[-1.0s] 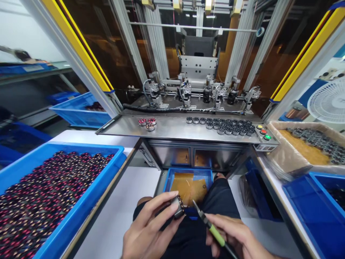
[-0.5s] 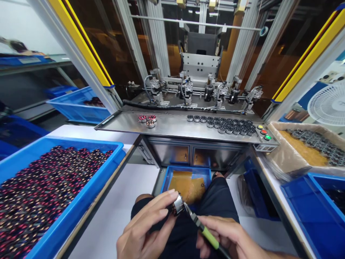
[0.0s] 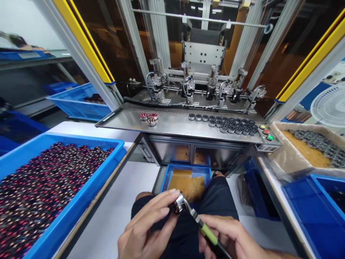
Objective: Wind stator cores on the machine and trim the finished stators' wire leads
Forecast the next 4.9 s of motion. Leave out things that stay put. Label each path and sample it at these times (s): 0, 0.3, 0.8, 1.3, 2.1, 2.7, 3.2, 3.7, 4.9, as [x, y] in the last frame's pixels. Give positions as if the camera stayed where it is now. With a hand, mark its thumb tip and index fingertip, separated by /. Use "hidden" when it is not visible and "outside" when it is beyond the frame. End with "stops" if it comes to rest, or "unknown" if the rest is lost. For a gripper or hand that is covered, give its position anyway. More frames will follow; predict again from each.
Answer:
green-handled wire cutters: [206, 229] [210, 214] [178, 119] [173, 117] [169, 116] [165, 114] [172, 121] stops
copper-wound stator: [179, 204] [179, 202] [91, 226] outside hidden hidden hidden hidden hidden
red-wound stator: [143, 117] [143, 117] [143, 117] [143, 117] [143, 117] [121, 110] [158, 199] [182, 203] [184, 202]
left hand: [170, 213]/[168, 211] [172, 208]/[173, 203] unknown
right hand: outside/[191, 220] [215, 252]/[200, 203] [182, 129]/[178, 118] [171, 121]/[175, 116] [169, 121]/[171, 116] [164, 119]/[165, 113] [179, 202]/[189, 205] [182, 248]/[182, 233] [193, 222]/[198, 222]

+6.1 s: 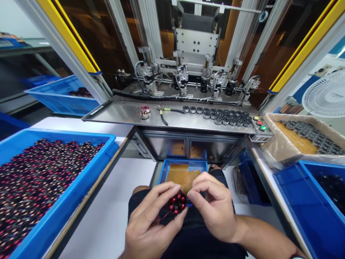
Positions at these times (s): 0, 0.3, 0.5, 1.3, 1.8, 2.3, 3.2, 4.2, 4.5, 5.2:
red-wound stator: [177, 203] [176, 201] [174, 197] [176, 202] [184, 210] [188, 203] [187, 184] [189, 189] [188, 195] [188, 196]
left hand: [181, 206]/[182, 190] [183, 206]/[180, 189] [181, 201]/[178, 185] [179, 208]/[177, 191] [190, 226]/[189, 195] [197, 219]/[191, 188] [174, 189]/[191, 180] [185, 201]/[187, 186] [190, 205]/[179, 185] [185, 206]/[179, 187]
right hand: [189, 195]/[189, 203] [190, 189]/[195, 199] [189, 193]/[191, 195] [191, 191]/[193, 205] [191, 244]/[185, 206] [208, 218]/[198, 213] [201, 186]/[195, 190] [205, 190]/[200, 195] [197, 182]/[198, 195] [195, 180]/[196, 192]

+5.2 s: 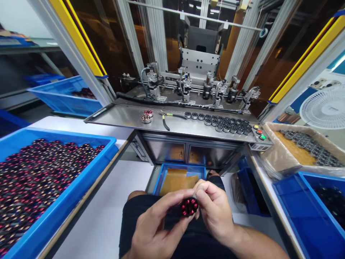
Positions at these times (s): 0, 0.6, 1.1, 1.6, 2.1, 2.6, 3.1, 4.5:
red-wound stator: [189, 206] [194, 205] [192, 206] [194, 225] [197, 232] [196, 205] [197, 198] [201, 197]
left hand: [186, 217]/[182, 197] [193, 210]/[202, 197] [195, 215]/[197, 191] [177, 193]/[202, 207] [172, 196]/[192, 202] [177, 213]/[183, 181] [196, 213]/[188, 183] [193, 206]/[186, 169]
right hand: [197, 189]/[197, 202] [208, 217]/[203, 214] [206, 219]/[202, 208] [209, 223]/[202, 223] [212, 218]/[204, 225] [212, 195]/[208, 204] [213, 189]/[208, 196] [201, 213]/[196, 189]

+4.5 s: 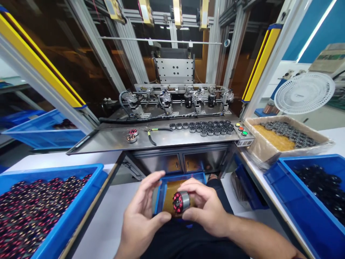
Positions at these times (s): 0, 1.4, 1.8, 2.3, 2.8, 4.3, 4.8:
green-handled wire cutters: [152, 133] [152, 133] [152, 133] [145, 131] [155, 129] [184, 227] [179, 231]
red-wound stator: [181, 202] [176, 237] [163, 227] [105, 207] [100, 221] [150, 211] [148, 214]
left hand: [175, 213]/[166, 179] [174, 244]/[182, 226] [162, 234]/[167, 213] [104, 214]/[108, 198] [101, 229]/[97, 209] [149, 218]/[145, 202] [148, 218]/[147, 212]
right hand: [181, 217]/[177, 196] [197, 214]/[192, 225] [164, 245]/[168, 241] [141, 139]/[148, 124] [148, 129]/[152, 130] [190, 243]/[167, 217] [186, 248]/[162, 220]

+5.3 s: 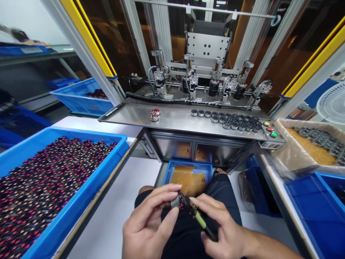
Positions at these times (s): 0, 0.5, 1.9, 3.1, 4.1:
green-handled wire cutters: [199, 217] [205, 209] [205, 229] [187, 132] [173, 113]
red-wound stator: [178, 201] [179, 202] [176, 201] [145, 175] [129, 114]
left hand: [174, 205]/[177, 199] [177, 210]/[177, 200] [168, 211]/[165, 199] [133, 177]/[135, 157] [156, 112]/[151, 108]
right hand: [204, 238]/[187, 202] [210, 229]/[195, 194] outside/[188, 217] [191, 146]/[186, 130] [173, 118]/[178, 117]

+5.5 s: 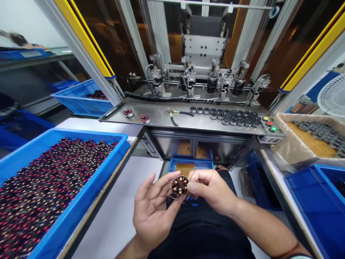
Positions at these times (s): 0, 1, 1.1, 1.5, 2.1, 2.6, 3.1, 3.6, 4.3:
copper-wound stator: [180, 186] [180, 184] [180, 184] [167, 172] [177, 181] [183, 185] [181, 187] [184, 193] [181, 196]
left hand: [180, 194]/[155, 175] [178, 190]/[153, 179] [178, 190]/[154, 178] [173, 180]/[152, 161] [178, 189]/[157, 170] [177, 194]/[171, 168] [184, 195]/[180, 174] [184, 202]/[179, 184] [184, 201]/[180, 187]
right hand: [184, 186]/[191, 193] [188, 192]/[191, 195] [189, 192]/[191, 194] [189, 239]/[189, 230] [176, 220]/[180, 216] [191, 184]/[196, 191] [189, 197]/[196, 205] [190, 202]/[197, 200] [197, 184]/[195, 193]

